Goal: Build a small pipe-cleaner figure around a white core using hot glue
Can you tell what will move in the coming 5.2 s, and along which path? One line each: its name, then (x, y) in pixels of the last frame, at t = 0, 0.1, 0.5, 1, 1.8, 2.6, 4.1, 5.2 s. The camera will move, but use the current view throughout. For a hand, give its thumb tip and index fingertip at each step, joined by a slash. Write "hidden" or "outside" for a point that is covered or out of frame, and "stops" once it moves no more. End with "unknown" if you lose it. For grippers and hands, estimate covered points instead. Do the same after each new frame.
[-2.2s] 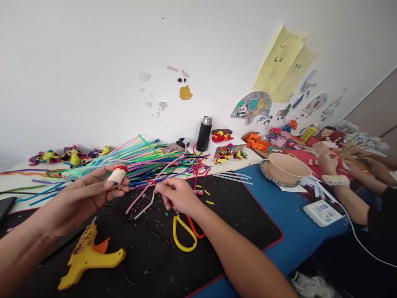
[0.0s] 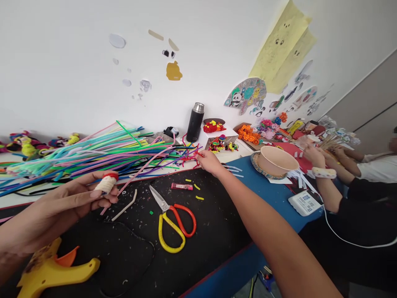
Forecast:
white core figure with red trim: (107, 183) (107, 183) (102, 182) (83, 175) (82, 181) (82, 175) (96, 182) (104, 186)
short red pipe cleaner: (196, 158) (196, 159) (190, 169) (177, 174) (129, 193) (99, 199) (102, 200) (114, 201)
left hand: (106, 190)/(112, 177) (105, 190)/(113, 178) (100, 189)/(109, 175) (82, 183)/(93, 169) (89, 188)/(94, 169) (82, 176)/(91, 162) (100, 184)/(94, 174) (112, 191)/(111, 178)
right hand: (194, 156)/(198, 159) (193, 157)/(198, 160) (183, 168)/(193, 169) (175, 175)/(185, 177) (128, 197)/(139, 198) (105, 183)/(111, 193) (109, 181)/(122, 194) (111, 182)/(119, 196)

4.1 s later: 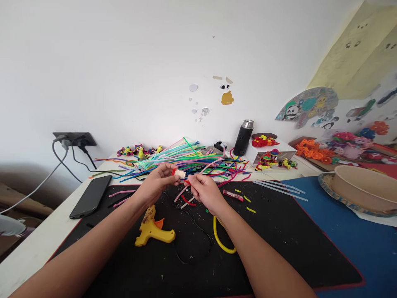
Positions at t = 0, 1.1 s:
left hand: (182, 176)/(177, 169) (188, 182)/(185, 174)

